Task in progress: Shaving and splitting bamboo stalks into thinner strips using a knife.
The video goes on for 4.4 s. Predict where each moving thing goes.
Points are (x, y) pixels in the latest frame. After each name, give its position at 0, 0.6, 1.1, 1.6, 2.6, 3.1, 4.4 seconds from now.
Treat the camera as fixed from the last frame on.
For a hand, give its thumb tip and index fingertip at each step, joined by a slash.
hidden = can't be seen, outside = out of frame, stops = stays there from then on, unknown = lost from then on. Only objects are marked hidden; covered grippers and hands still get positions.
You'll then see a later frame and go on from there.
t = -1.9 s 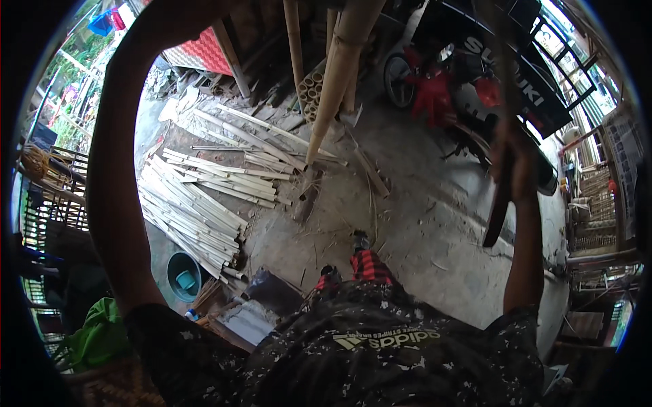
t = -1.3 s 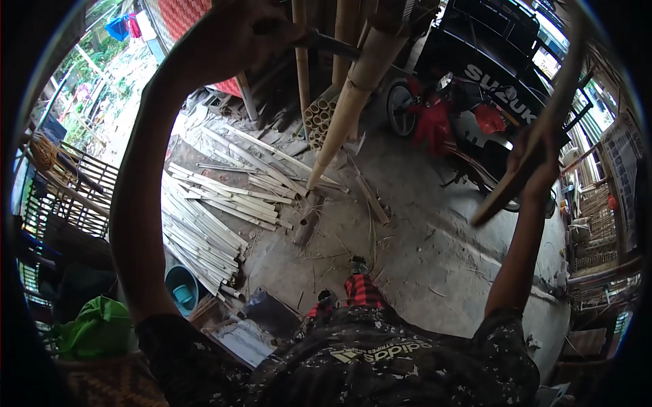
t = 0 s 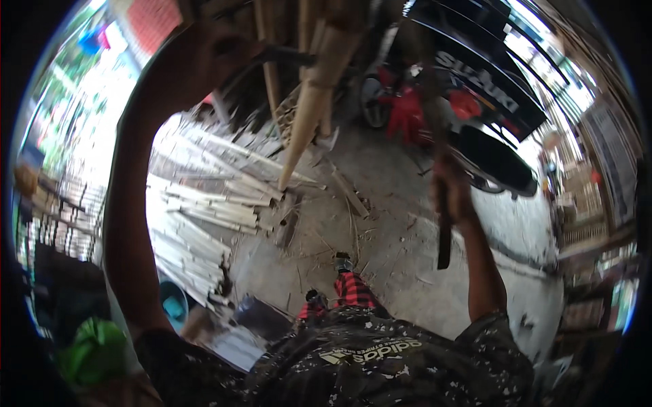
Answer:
dark-handled machete knife: (285, 55) (280, 62) (260, 67) (251, 90) (260, 116) (268, 120) (241, 128)
flat wooden beating stick: (436, 137) (508, 121) (497, 110) (473, 102) (407, 78) (359, 94) (414, 100)
left hand: (249, 45)/(236, 44) (251, 72)/(249, 62) (234, 70)/(230, 72) (220, 99)/(218, 91) (222, 134)/(224, 127) (231, 135)/(233, 128) (226, 142)/(225, 139)
right hand: (443, 158)/(437, 167) (500, 132)/(480, 137) (478, 120)/(463, 126) (461, 116)/(448, 124) (395, 131)/(395, 126) (370, 159)/(377, 144) (375, 123)/(377, 120)

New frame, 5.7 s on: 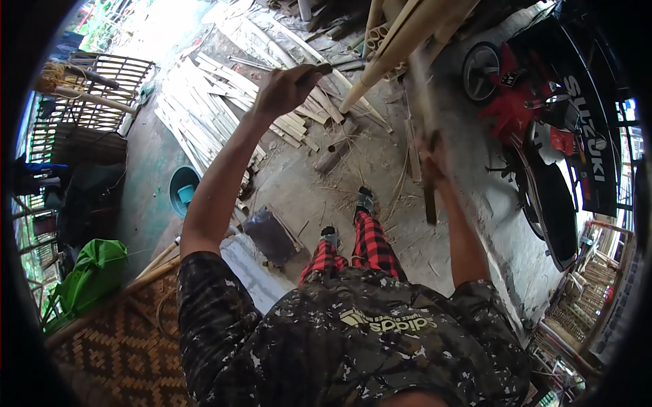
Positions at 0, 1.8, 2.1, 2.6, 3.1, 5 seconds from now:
dark-handled machete knife: (334, 66) (317, 63) (320, 58) (321, 67) (327, 60) (337, 65)
flat wooden beating stick: (425, 122) (389, 98) (409, 81) (393, 91) (415, 78) (417, 80)
left hand: (330, 71)/(327, 63) (311, 70)/(307, 66) (305, 68)/(302, 66) (306, 76)/(301, 74) (316, 67)/(311, 64) (323, 79)/(318, 77)
right hand: (445, 138)/(458, 127) (410, 108)/(419, 102) (416, 101)/(426, 94) (403, 114)/(414, 107) (421, 96)/(434, 85) (423, 93)/(429, 88)

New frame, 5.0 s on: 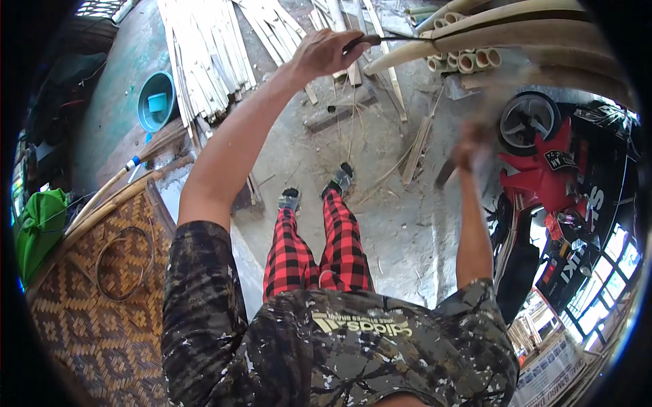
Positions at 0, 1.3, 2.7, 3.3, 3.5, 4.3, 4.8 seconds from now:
dark-handled machete knife: (389, 39) (377, 50) (367, 54) (367, 58) (365, 59) hidden hidden
flat wooden beating stick: (479, 122) (435, 96) (403, 169) (402, 162) (388, 183) stops
long bamboo pole: (489, 36) (489, 36) (489, 36) (489, 36) (489, 36) hidden outside
left hand: (360, 47)/(354, 40) (355, 55)/(351, 51) (348, 59)/(344, 55) (355, 64)/(350, 59) (352, 68)/(347, 63) unknown
right hand: (468, 126)/(475, 121) (438, 116)/(448, 110) (398, 199)/(412, 198) (408, 189)/(427, 184) (484, 160)/(503, 157) unknown

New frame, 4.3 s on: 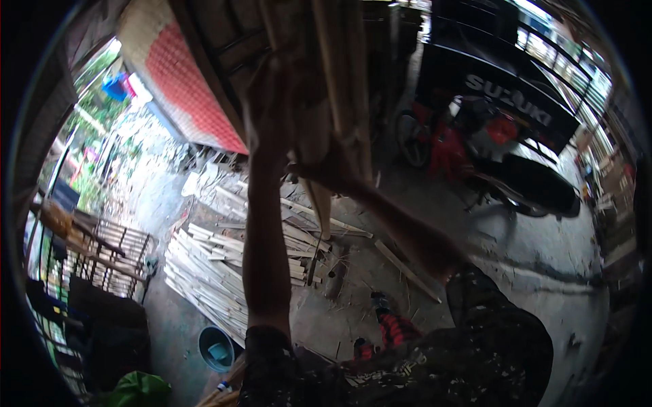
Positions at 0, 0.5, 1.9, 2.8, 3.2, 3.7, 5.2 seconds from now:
long bamboo pole: (314, 153) (305, 214) (326, 214) (398, 241) (433, 229) (440, 260) (408, 239)
left hand: (271, 90)/(266, 61) (245, 139)/(258, 131) (287, 111)/(286, 108) (213, 83)/(208, 74) (176, 106)/(179, 104) (150, 135)/(150, 133) unknown
right hand: (286, 171)/(307, 120) (262, 215)/(276, 150) (408, 257)/(441, 234) (485, 243)/(499, 235) (503, 216)/(514, 215) (529, 256)/(530, 260) (529, 245)/(540, 222)

